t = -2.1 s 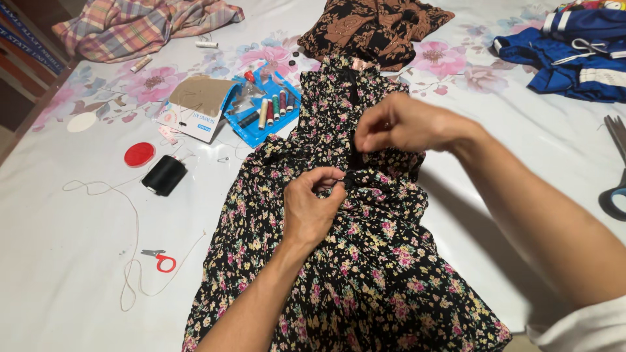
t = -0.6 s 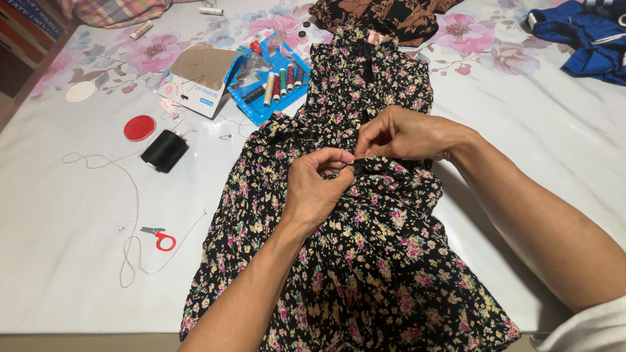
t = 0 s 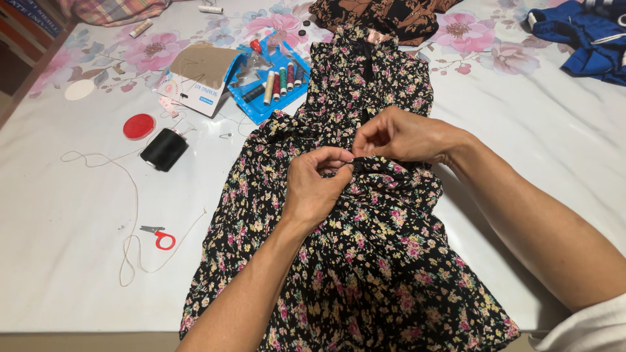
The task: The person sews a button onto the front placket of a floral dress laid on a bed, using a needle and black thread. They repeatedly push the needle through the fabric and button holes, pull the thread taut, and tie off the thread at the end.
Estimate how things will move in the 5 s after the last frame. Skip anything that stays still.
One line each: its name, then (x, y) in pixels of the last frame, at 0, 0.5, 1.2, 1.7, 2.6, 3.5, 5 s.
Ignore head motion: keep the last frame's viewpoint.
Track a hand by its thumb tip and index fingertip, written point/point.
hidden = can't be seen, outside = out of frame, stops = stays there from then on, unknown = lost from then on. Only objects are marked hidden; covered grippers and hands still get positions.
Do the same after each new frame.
sewing needle with black thread: (353, 157) (344, 161) (368, 158) (408, 262) (365, 169) (397, 233) (386, 199)
left hand: (350, 168)/(352, 159) (346, 166)/(350, 155) (351, 164)/(350, 153) (350, 163)/(350, 150) (350, 161)/(350, 149) stops
right hand: (360, 159)/(359, 164) (358, 166)/(348, 161) (390, 147)/(390, 146) (423, 249)/(423, 254) (375, 167)/(374, 166) (401, 249)/(401, 249) (394, 200)/(392, 198)

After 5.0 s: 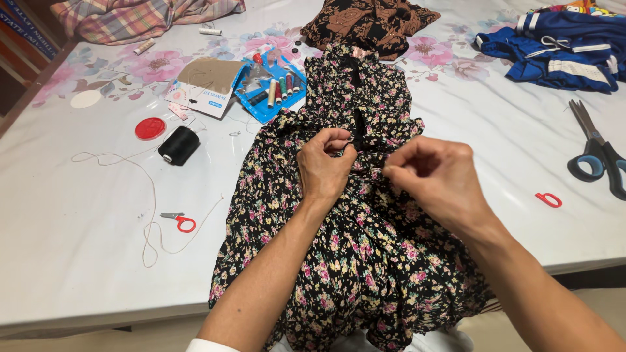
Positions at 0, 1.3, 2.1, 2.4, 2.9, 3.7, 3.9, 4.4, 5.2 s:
sewing needle with black thread: (383, 170) (393, 181) (364, 162) (382, 140) (360, 143) (359, 145) (364, 134) (359, 150) (359, 151)
right hand: (390, 171)/(389, 169) (402, 182)/(401, 186) (368, 158)/(369, 158) (389, 141)/(391, 140) (368, 146)/(371, 144) (363, 149)/(365, 148) (369, 138)/(370, 134) (367, 152)/(363, 147) (367, 153)/(364, 147)

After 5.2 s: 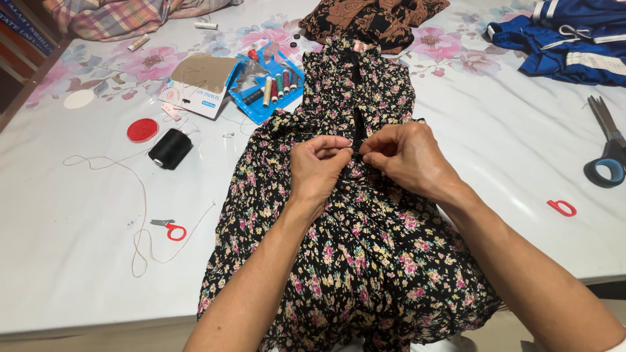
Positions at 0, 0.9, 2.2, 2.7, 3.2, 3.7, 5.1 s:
black floral dress: (349, 202) (351, 203) (351, 203) (352, 195) (354, 189) stops
sewing needle with black thread: (359, 154) (359, 160) (373, 111) (348, 140) (352, 88) (362, 42) (348, 125)
left hand: (351, 152)/(349, 142) (353, 155)/(351, 142) (347, 149)/(340, 131) (346, 146)/(333, 124) (348, 148)/(336, 125) stops
right hand: (368, 157)/(365, 150) (369, 159)/(364, 153) (377, 119)/(374, 117) (350, 140)/(349, 142) (370, 70)/(363, 75) (372, 38)/(371, 45) (354, 121)/(347, 122)

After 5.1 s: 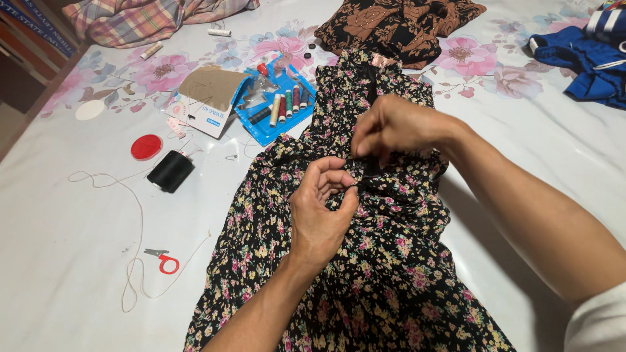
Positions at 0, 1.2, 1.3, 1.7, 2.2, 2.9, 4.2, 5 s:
sewing needle with black thread: (355, 155) (358, 178) (358, 174) (358, 137) (363, 107) (367, 106) (355, 179) (355, 178)
left hand: (356, 188)/(343, 162) (354, 188)/(342, 162) (354, 189)/(342, 162) (356, 189)/(343, 163) (355, 188)/(344, 162) (353, 190)/(337, 160) (352, 190)/(334, 159) (351, 189)/(331, 159)
right hand: (362, 152)/(354, 152) (359, 181)/(373, 182) (360, 176)/(373, 177) (362, 135)/(364, 137) (366, 107)/(367, 105) (370, 129)/(372, 115) (362, 179)/(352, 179) (365, 181)/(355, 181)

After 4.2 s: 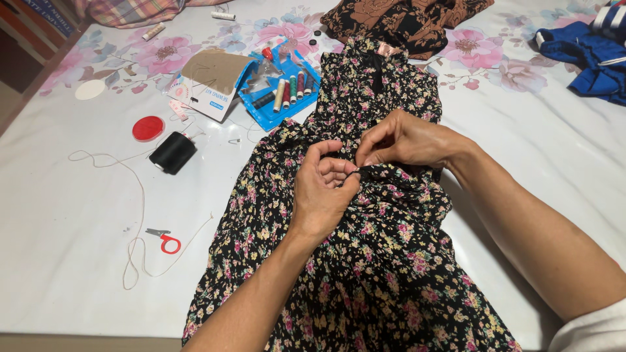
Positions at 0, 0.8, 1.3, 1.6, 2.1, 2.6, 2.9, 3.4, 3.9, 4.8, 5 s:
right hand: (367, 166)/(357, 166) (370, 168)/(360, 168) (371, 167)/(361, 167) (371, 168)/(361, 166) (371, 167)/(361, 167) (369, 168)/(362, 168) (370, 167)/(363, 169) (370, 171)/(363, 172) (370, 171)/(361, 172) (359, 167)/(354, 162) (365, 152)/(359, 149)

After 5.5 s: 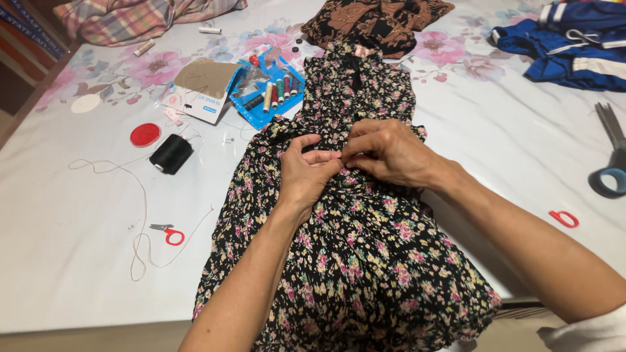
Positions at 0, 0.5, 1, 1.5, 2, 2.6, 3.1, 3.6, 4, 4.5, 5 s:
sewing needle with black thread: (342, 157) (360, 152) (379, 183) (347, 167) (369, 189) (354, 169) (360, 175) (369, 171) (347, 166) (369, 201) (370, 186)
right hand: (351, 163)/(344, 161) (377, 149)/(377, 149) (385, 182)/(385, 187) (351, 165)/(357, 168) (376, 191)/(380, 193) (360, 171)/(367, 173) (367, 176)/(372, 178) (375, 178)/(382, 179) (353, 168)/(360, 170) (374, 203)/(381, 207) (374, 190)/(380, 192)

